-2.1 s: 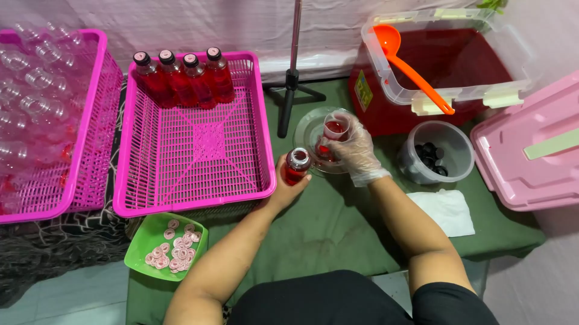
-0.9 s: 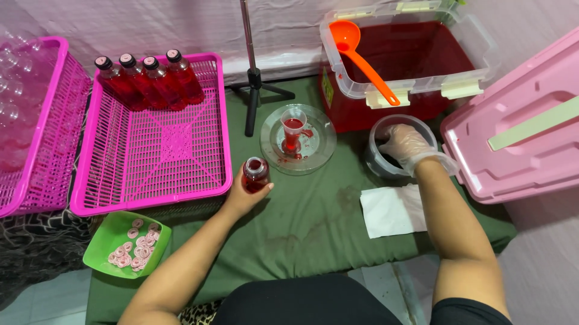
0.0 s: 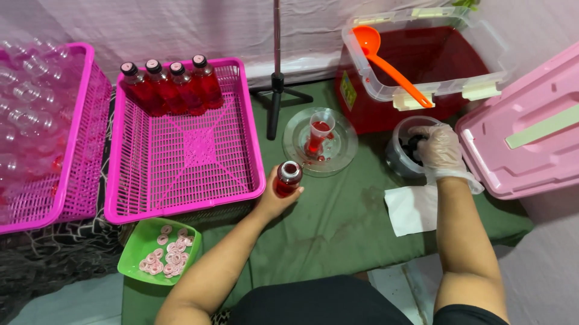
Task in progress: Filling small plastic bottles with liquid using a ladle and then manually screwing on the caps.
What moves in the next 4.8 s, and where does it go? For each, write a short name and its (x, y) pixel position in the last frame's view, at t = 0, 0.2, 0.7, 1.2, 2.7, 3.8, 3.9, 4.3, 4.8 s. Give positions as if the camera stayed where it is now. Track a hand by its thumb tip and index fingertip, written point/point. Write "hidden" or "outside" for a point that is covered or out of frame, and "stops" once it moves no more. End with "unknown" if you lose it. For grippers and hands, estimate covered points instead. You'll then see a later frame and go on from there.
black bottle cap: hidden (425, 135) (444, 135) hidden (285, 177) (286, 177) (285, 177) (286, 174) (288, 173)
right hand: (418, 143)/(409, 134) (418, 139)/(416, 123) (433, 128)/(433, 124) (368, 145)/(373, 137) (282, 181)/(276, 168) (284, 181)/(278, 166) (284, 183)/(278, 167) (280, 183)/(279, 162) (281, 182)/(276, 161)

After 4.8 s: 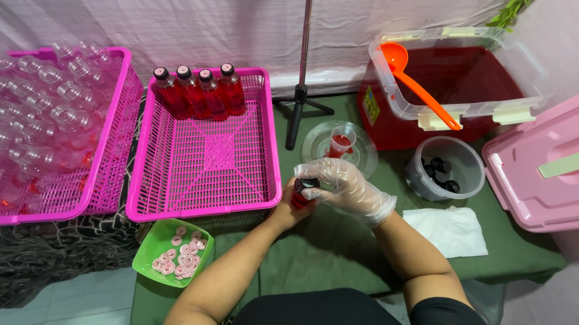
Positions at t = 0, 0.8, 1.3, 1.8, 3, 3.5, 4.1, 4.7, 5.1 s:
small plastic bottle of red liquid: (303, 194) (303, 192) (303, 194) (305, 190) (288, 226) (249, 235) (236, 235) stops
black bottle cap: (308, 184) (309, 181) (308, 181) (309, 181) (293, 215) (251, 227) (242, 225) stops
left hand: (319, 203)/(309, 184) (316, 204)/(308, 182) (318, 205)/(310, 182) (316, 207)/(307, 179) (293, 240)/(281, 207) (233, 297)/(232, 254) (182, 239)/(179, 234) stops
right hand: (300, 192)/(296, 171) (299, 193)/(296, 167) (299, 191)/(297, 168) (295, 207)/(292, 174) (277, 258)/(269, 215) (242, 257)/(236, 221) (217, 261)/(221, 228) (225, 257)/(227, 218) (227, 257)/(228, 219)

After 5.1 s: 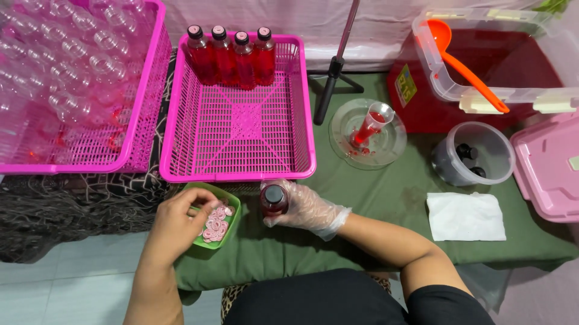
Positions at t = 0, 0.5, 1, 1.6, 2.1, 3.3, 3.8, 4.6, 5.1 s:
round pink sticker: hidden (275, 205) (279, 196) stops
left hand: (214, 204)/(215, 200) (273, 202)/(273, 200) (279, 193)/(283, 190) (280, 192)/(281, 188) (282, 192)/(284, 190) (277, 193)/(277, 185) (277, 196)/(279, 186) (280, 189)/(291, 193) (272, 183)/(289, 195)
right hand: (261, 225)/(262, 189) (263, 226)/(264, 193) (264, 226)/(266, 193) (265, 226)/(266, 194) (265, 225)/(267, 194) (263, 225)/(267, 197) (263, 223)/(268, 199) stops

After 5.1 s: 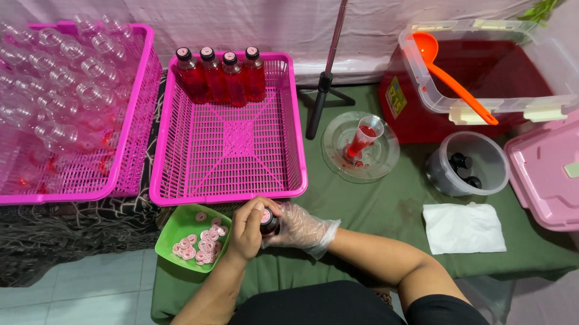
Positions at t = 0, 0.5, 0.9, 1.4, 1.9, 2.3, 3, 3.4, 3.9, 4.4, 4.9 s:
left hand: (260, 204)/(279, 215) (264, 215)/(279, 217) (270, 211)/(279, 217) (261, 210)/(279, 218) (269, 211)/(276, 216) (269, 210)/(270, 211) (262, 208)/(276, 214) (266, 210)/(274, 210) (269, 213)/(273, 211) stops

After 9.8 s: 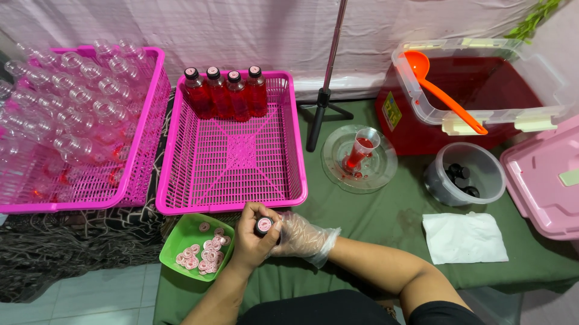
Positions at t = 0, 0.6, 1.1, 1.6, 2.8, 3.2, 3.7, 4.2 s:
right hand: (263, 249)/(265, 233) (262, 248)/(263, 233) (263, 248)/(264, 232) (264, 248)/(264, 229) (265, 250)/(263, 224) stops

